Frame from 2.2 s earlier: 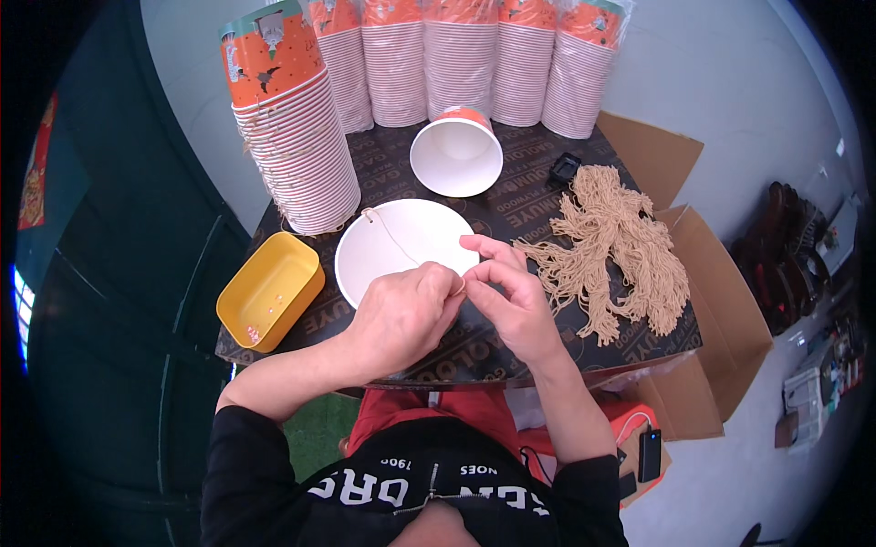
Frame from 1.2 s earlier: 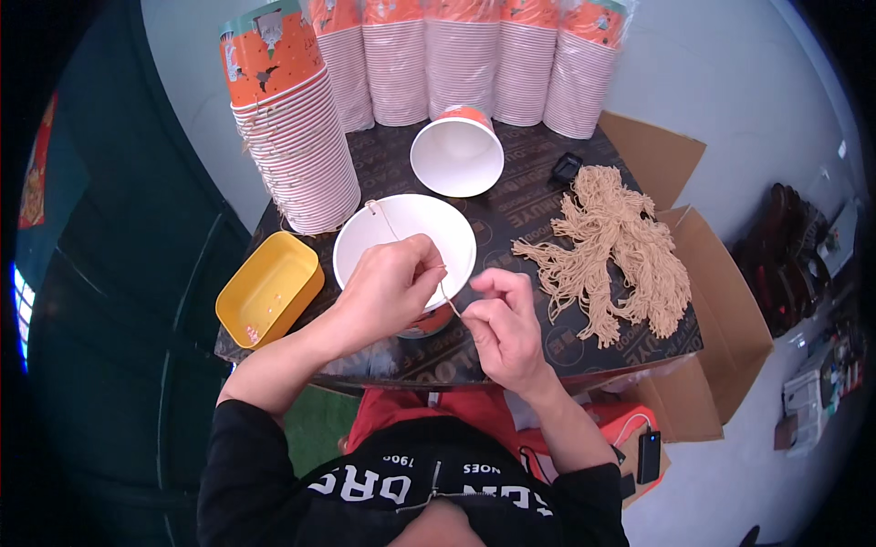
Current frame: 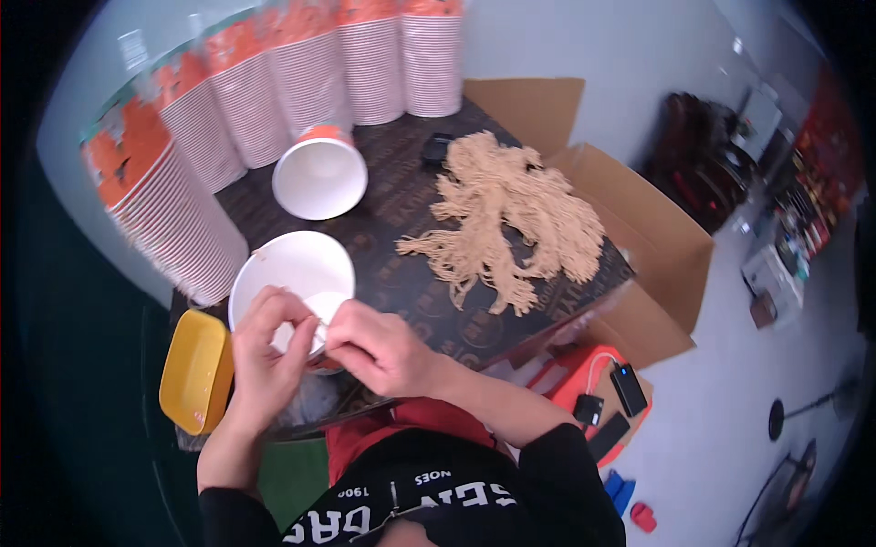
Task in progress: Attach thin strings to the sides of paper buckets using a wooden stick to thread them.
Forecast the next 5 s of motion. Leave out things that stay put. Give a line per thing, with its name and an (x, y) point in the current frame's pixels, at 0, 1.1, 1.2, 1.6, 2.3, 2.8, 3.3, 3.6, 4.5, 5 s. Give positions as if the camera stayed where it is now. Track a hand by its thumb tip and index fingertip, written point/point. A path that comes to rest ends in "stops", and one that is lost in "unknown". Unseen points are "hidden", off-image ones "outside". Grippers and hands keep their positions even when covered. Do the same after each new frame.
orange paper bucket: (294, 287) (301, 301) (301, 301) (300, 300) (302, 297) (301, 298) (302, 299) (304, 300) (306, 303) (310, 308)
thin beige string: (320, 331) (307, 295) (309, 294) (310, 295) (313, 295) (311, 295) (326, 294) (335, 288) (337, 291) (335, 308)
left hand: (311, 323)/(302, 323) (331, 357)/(325, 352) (331, 353)/(325, 349) (333, 346)/(327, 345) (335, 355)/(329, 340) (336, 349)/(330, 342) (321, 360)/(316, 362) (317, 370)/(314, 373) (320, 370)/(311, 375) (248, 337)/(248, 344)
right hand: (334, 348)/(335, 346) (345, 331)/(343, 328) (346, 335)/(341, 328) (350, 343)/(342, 332) (352, 337)/(348, 333) (350, 340)/(346, 336) (357, 315)/(357, 310) (363, 298)/(364, 294) (363, 310)/(364, 309) (366, 340)/(357, 333)

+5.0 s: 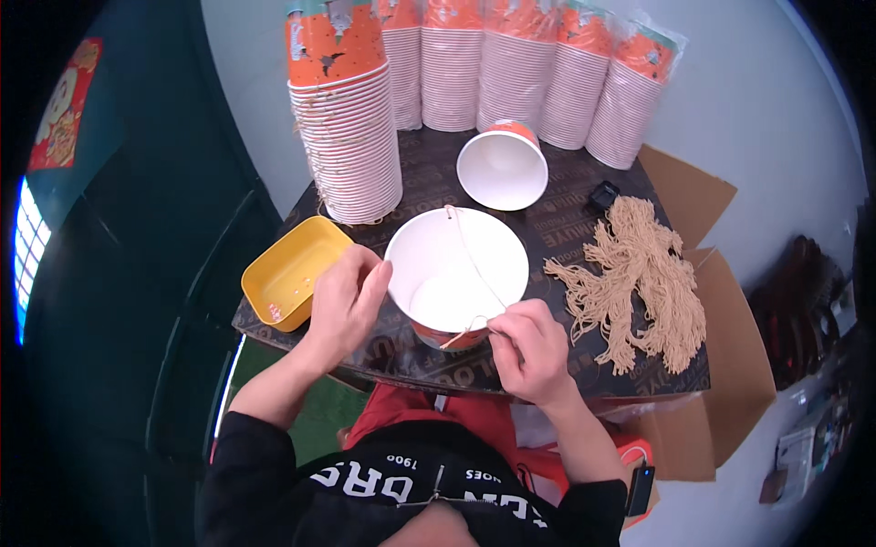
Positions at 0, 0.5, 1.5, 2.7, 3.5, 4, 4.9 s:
orange paper bucket: (456, 276) (424, 225) outside (333, 39) stops
orange paper bucket: (502, 170) (502, 170) (502, 170) (502, 171) (476, 158) (469, 160) (535, 206)
orange paper bucket: (513, 129) (513, 129) (513, 129) (514, 134) (507, 133) (488, 126) (532, 161)
left hand: (388, 270)/(379, 276) (369, 260)/(349, 282) outside (466, 175)/(445, 156) (467, 191)/(431, 162) (475, 201)/(471, 178) (487, 189)/(477, 186)
right hand: (499, 329)/(500, 319) (581, 248)/(579, 240) (558, 271)/(554, 266) (553, 269)/(550, 264) (546, 216)/(553, 198) (499, 162)/(515, 158) (567, 219)/(580, 227)

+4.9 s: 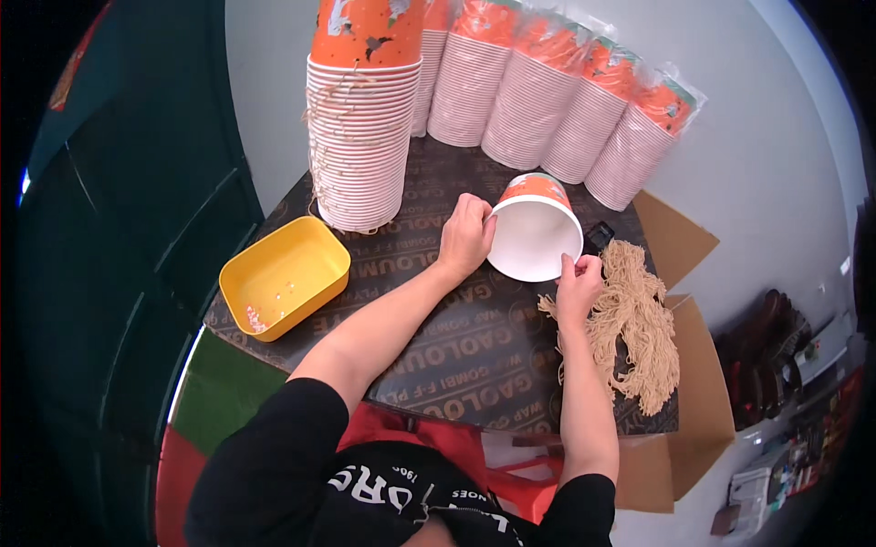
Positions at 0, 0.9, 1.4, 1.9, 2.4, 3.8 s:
orange paper bucket: (532, 238) (517, 213) (503, 133) (478, 218) (414, 330) (438, 303)
orange paper bucket: (537, 193) (519, 210) (510, 220) (540, 176) (511, 182) (533, 205)
left hand: (490, 215)/(481, 211) (467, 197)/(469, 178) (431, 133)/(447, 118) (406, 180)/(418, 178) (353, 291)/(367, 288) (337, 325)/(352, 320)
right hand: (562, 255)/(573, 266) (570, 252)/(564, 234) (540, 260)/(542, 243) (532, 264)/(531, 237) (527, 227)/(530, 221) (587, 375)/(589, 373)

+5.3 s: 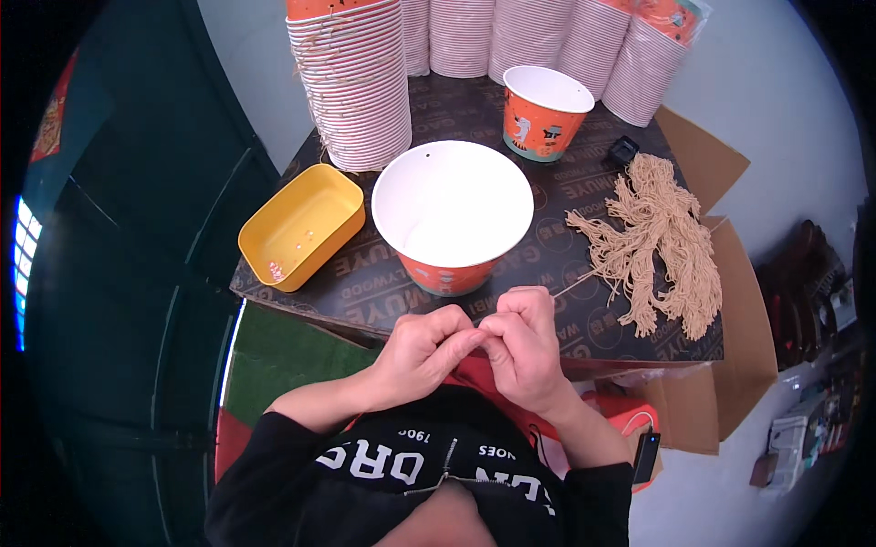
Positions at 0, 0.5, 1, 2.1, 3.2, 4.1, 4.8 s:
thin beige string: (567, 289) (556, 315) (563, 295) (560, 284) (499, 225) (533, 243) (546, 225)
left hand: (478, 339)/(465, 343) (456, 325)/(451, 326) (407, 293)/(405, 289) (420, 235)/(427, 217) (487, 208)/(485, 225) (516, 232)/(522, 226) (532, 229)/(525, 230)
right hand: (479, 338)/(486, 331) (474, 339)/(480, 337) (498, 297)/(509, 308) (491, 273)/(500, 287) (525, 249)/(528, 239) (545, 253)/(550, 243) (561, 247)/(558, 232)

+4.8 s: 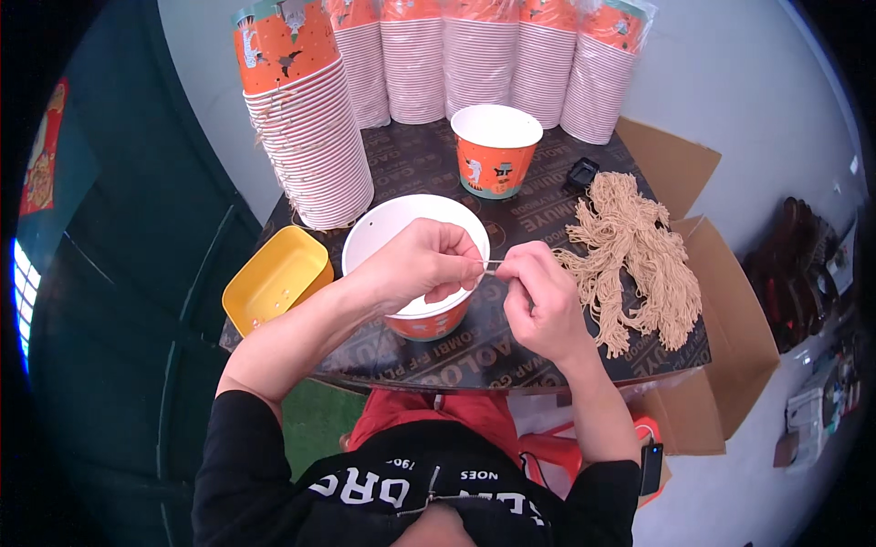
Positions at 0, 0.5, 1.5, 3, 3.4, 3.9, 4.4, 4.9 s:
thin beige string: (493, 267) (487, 258) (480, 264) (479, 256) (483, 251) (487, 263) (489, 276) (485, 264)
left hand: (479, 272)/(473, 273) (477, 265)/(471, 270) (477, 270)/(465, 264) (473, 256)/(462, 253) (472, 260)/(466, 259) (466, 250)/(458, 256) (458, 241)/(453, 250) (457, 243)/(451, 247)
right hand: (511, 285)/(504, 271) (499, 276)/(496, 249) (484, 279)/(486, 270) (489, 259)/(478, 262) (486, 266)/(484, 266) (495, 281)/(500, 275) (509, 278)/(511, 262) (498, 276)/(500, 274)

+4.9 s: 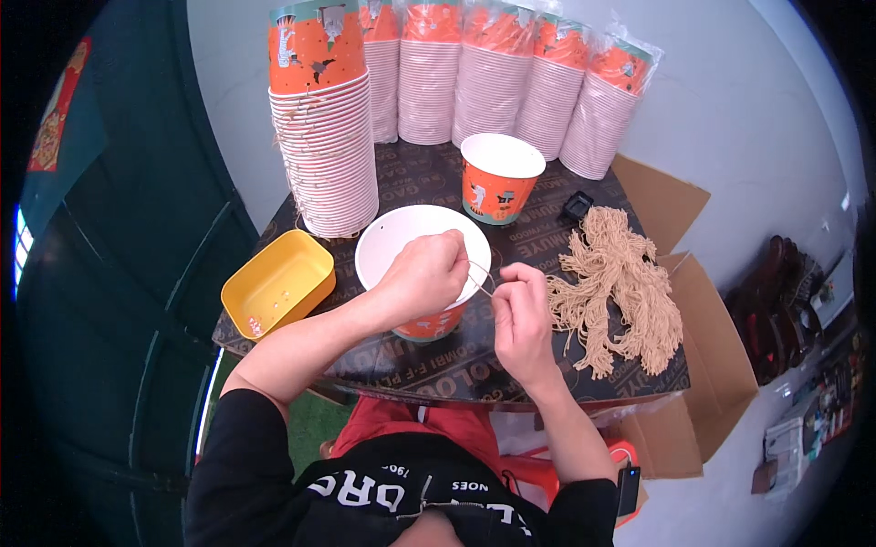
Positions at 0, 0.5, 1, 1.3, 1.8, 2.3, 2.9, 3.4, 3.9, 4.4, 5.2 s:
orange paper bucket: (423, 271) (423, 271) (423, 271) (423, 271) (423, 271) (423, 271) (423, 271) (423, 271) (423, 271) (439, 271) (398, 275)
thin beige string: (486, 283) (484, 283) (480, 281) (480, 281) (479, 283) (479, 283) (478, 284) (482, 288) (500, 291) (502, 295) (478, 317)
left hand: (461, 261)/(454, 265) (462, 284)/(458, 280) (468, 288)/(462, 287) (473, 280)/(467, 279) (469, 288)/(462, 288) (470, 279)/(466, 279) (466, 277)/(468, 272) (471, 281)/(469, 283) (465, 279)/(457, 282) (398, 235)/(416, 236) (452, 311)/(439, 306)
right hand: (498, 295)/(500, 293) (494, 276)/(496, 277) (486, 280)/(488, 278) (485, 284)/(486, 280) (485, 282)/(489, 281) (481, 288)/(482, 285) (487, 280)/(479, 288) (497, 286)/(492, 286) (528, 301)/(530, 295) (524, 306)/(522, 305) (507, 355)/(498, 360)

